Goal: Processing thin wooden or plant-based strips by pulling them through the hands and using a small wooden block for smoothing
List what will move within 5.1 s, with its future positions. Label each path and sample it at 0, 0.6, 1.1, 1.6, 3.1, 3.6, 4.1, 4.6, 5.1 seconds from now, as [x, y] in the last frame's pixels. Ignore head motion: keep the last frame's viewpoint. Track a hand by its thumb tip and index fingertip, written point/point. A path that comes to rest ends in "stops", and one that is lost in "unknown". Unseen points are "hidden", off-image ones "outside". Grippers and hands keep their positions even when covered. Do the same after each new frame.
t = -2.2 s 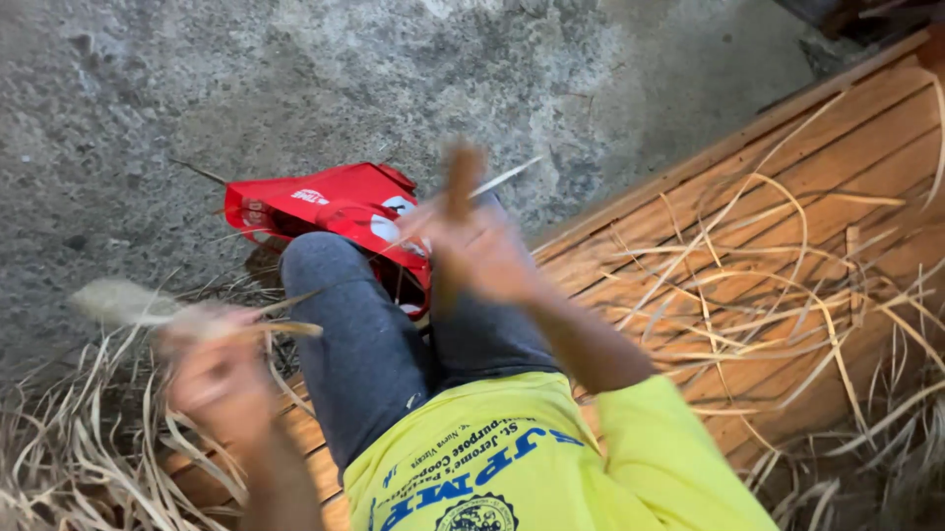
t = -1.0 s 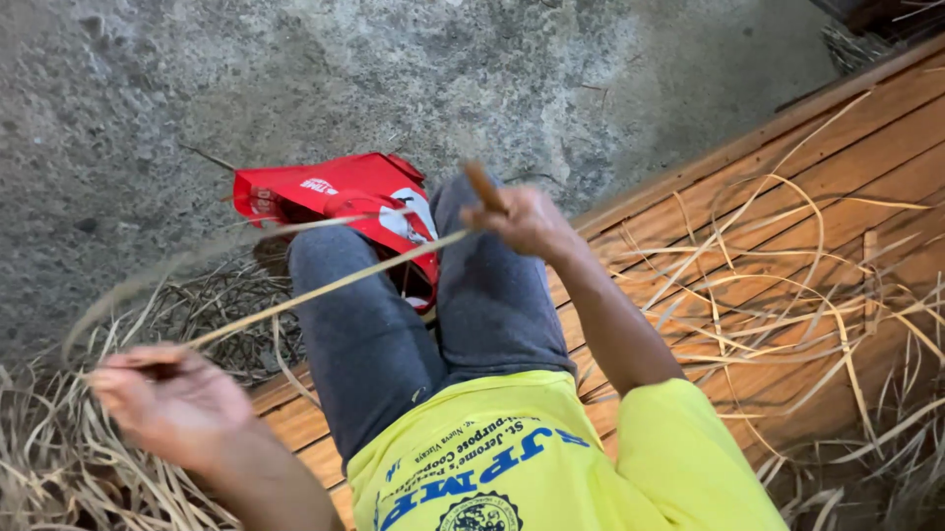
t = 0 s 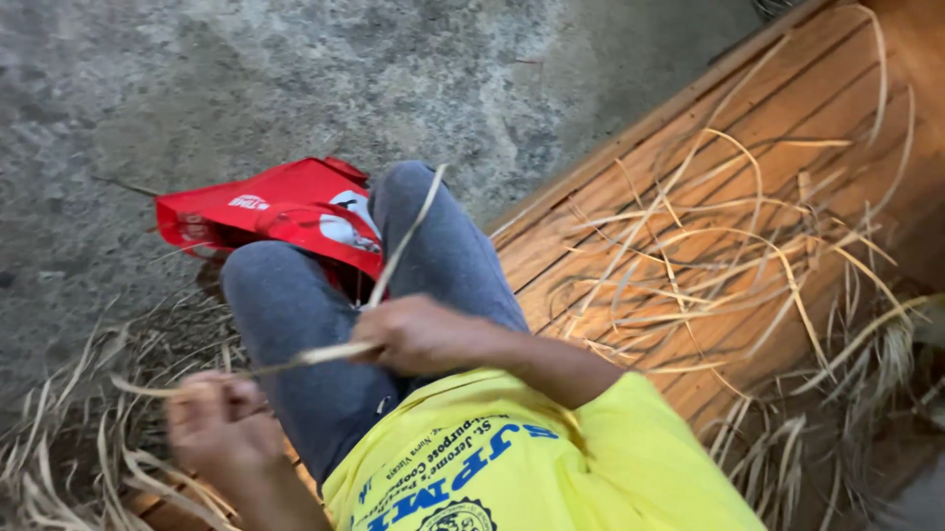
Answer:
flat wooden smoothing stick: [332, 354] [644, 303] [605, 235] [420, 252] [416, 242] [347, 306] [228, 420] [388, 179] [363, 311]
thin dried plant strip: [372, 302] [617, 255] hidden hidden hidden hidden hidden hidden hidden
thin dried plant strip: hidden hidden hidden outside [167, 489] [183, 506] [262, 510] [325, 322] [263, 377]
left hand: [207, 384]/[205, 387] [152, 366]/[150, 360] outside [228, 465]/[222, 452] [215, 478]/[206, 483] [212, 508]/[215, 499] [310, 519]/[301, 519] outside [298, 401]/[323, 377]
right hand: [387, 347]/[377, 340] [648, 309]/[642, 311] [588, 219]/[583, 220] [398, 253]/[394, 250] [393, 242]/[389, 238] [349, 338]/[339, 342] [222, 446]/[253, 453] [376, 94]/[375, 121] [347, 344]/[323, 349]

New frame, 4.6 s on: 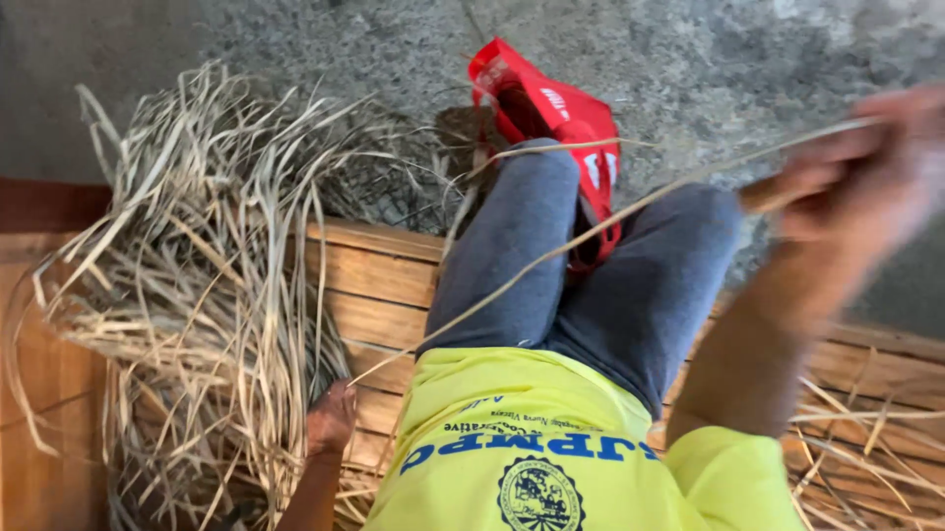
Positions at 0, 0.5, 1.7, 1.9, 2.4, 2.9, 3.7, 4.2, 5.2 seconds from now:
flat wooden smoothing stick: [790, 186] [630, 261] outside [750, 274] [610, 203] [582, 209] [617, 228] [624, 208] [634, 245]
thin dried plant strip: [576, 240] [532, 241] [449, 162] [514, 175] [511, 216] [525, 158] [529, 166] [556, 182] [470, 155]
left hand: [351, 387]/[349, 377] [516, 278]/[535, 276] [393, 178]/[386, 174] [508, 171]/[487, 170] [572, 211]/[556, 197] [559, 190]/[566, 189] [471, 120]/[484, 130] [524, 158]/[558, 171] [389, 106]/[399, 116]
right hand: [886, 114]/[854, 135] [593, 273]/[575, 261] outside [749, 287]/[736, 279] [618, 208]/[587, 228] [570, 225]/[574, 218] [616, 244]/[599, 241] [617, 229]/[607, 226] [635, 257]/[611, 262]

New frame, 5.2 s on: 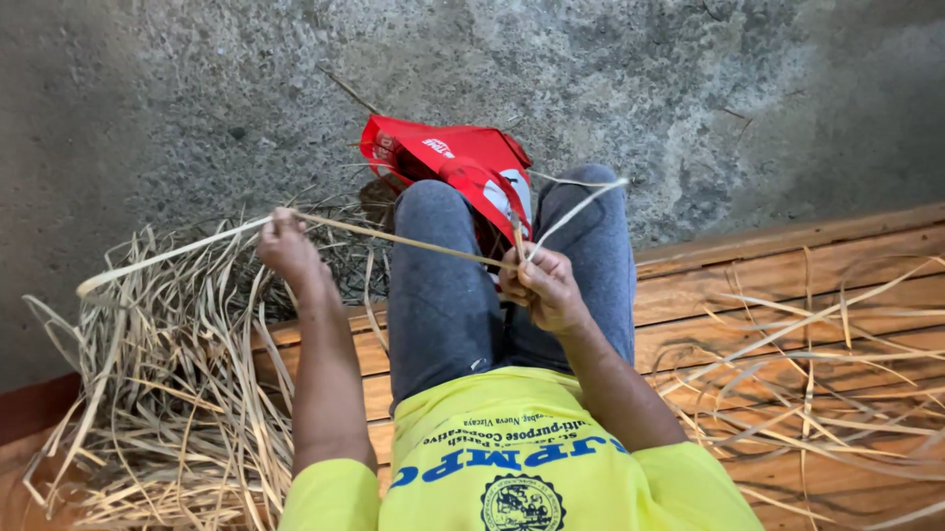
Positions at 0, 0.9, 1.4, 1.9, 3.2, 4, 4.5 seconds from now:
flat wooden smoothing stick: [520, 249] [458, 247] [492, 244] [473, 244] [452, 221] [603, 214] [447, 212]
thin dried plant strip: [347, 227] [472, 250] [394, 221] [410, 211] [474, 216] [410, 183] [442, 169]
left hand: [281, 206]/[295, 211] [437, 218]/[442, 212] [304, 195]/[328, 190] [419, 215]/[427, 216] [458, 211]/[457, 202] [417, 185]/[414, 185] [458, 194]/[450, 186]
right hand: [522, 260]/[510, 270] [454, 267]/[460, 263] [492, 263]/[486, 270] [476, 262]/[473, 262] [459, 240]/[481, 234] [585, 236]/[584, 230] [453, 236]/[469, 209]

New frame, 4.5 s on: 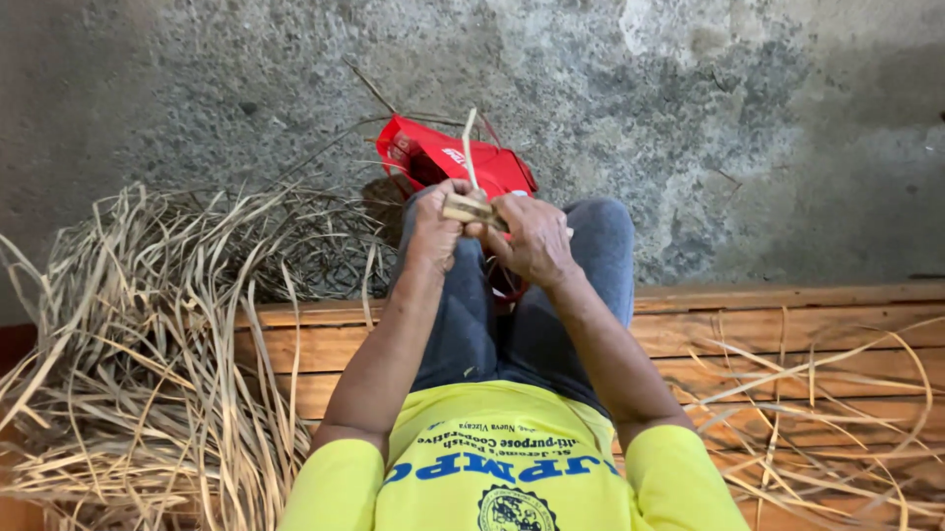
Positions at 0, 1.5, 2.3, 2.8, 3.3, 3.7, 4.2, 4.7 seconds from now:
flat wooden smoothing stick: [472, 212] [440, 267] [615, 262] [478, 233] [486, 255] [536, 250] [556, 220] [500, 250]
thin dried plant strip: [471, 170] [481, 258] [435, 260] [472, 254] [453, 270] [443, 262] [647, 208] [513, 264]
left hand: [478, 198]/[472, 188] [446, 290]/[443, 286] [230, 270]/[233, 276] [468, 252]/[465, 223] [421, 273]/[418, 278] [329, 259]/[328, 261] [352, 212]/[325, 176] [502, 280]/[498, 275]
right hand: [476, 237]/[494, 213] [452, 288]/[450, 288] [627, 247]/[601, 270] [477, 254]/[479, 263] [492, 270]/[490, 279] [543, 264]/[532, 277] [554, 241]/[548, 249] [498, 274]/[499, 281]

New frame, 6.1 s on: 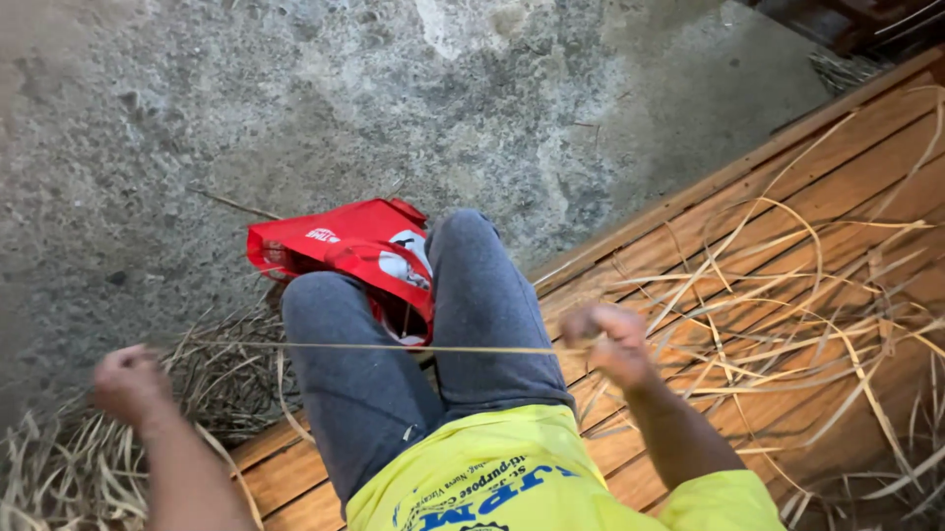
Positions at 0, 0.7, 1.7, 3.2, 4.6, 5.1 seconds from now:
flat wooden smoothing stick: [588, 339] [434, 285] [425, 311] [430, 260] [451, 344] [487, 261]
thin dried plant strip: [384, 347] [191, 236] [406, 274] [358, 268] [390, 344] [399, 229]
left hand: [134, 356]/[139, 349] [213, 269]/[219, 257] [388, 313]/[389, 307] [357, 303]/[364, 294] [247, 327]/[252, 328] [245, 314]/[246, 308]
right hand: [609, 346]/[592, 349] [436, 309]/[436, 283] [464, 308]/[462, 290] [438, 285]/[437, 260] [466, 357]/[463, 363] [470, 244]/[479, 254]

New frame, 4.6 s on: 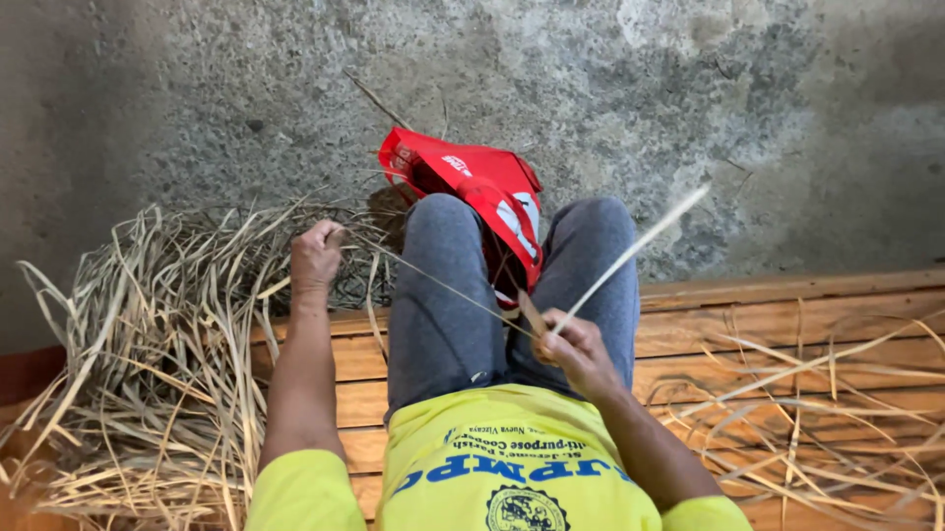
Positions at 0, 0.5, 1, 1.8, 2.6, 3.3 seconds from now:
flat wooden smoothing stick: [534, 320] [604, 255] [469, 243] [525, 307] [479, 214] [468, 232]
thin dried plant strip: [465, 298] [514, 194] [493, 253] [444, 277] [513, 226] [491, 233]
left hand: [338, 232]/[341, 236] [348, 219]/[349, 215] [466, 267]/[466, 257] [353, 224]/[351, 229] [459, 221]/[469, 214] [457, 203]/[465, 194]
right hand: [545, 338]/[538, 343] [594, 232]/[599, 246] [478, 257]/[475, 265] [535, 325]/[532, 331] [493, 229]/[496, 248] [470, 251]/[479, 248]

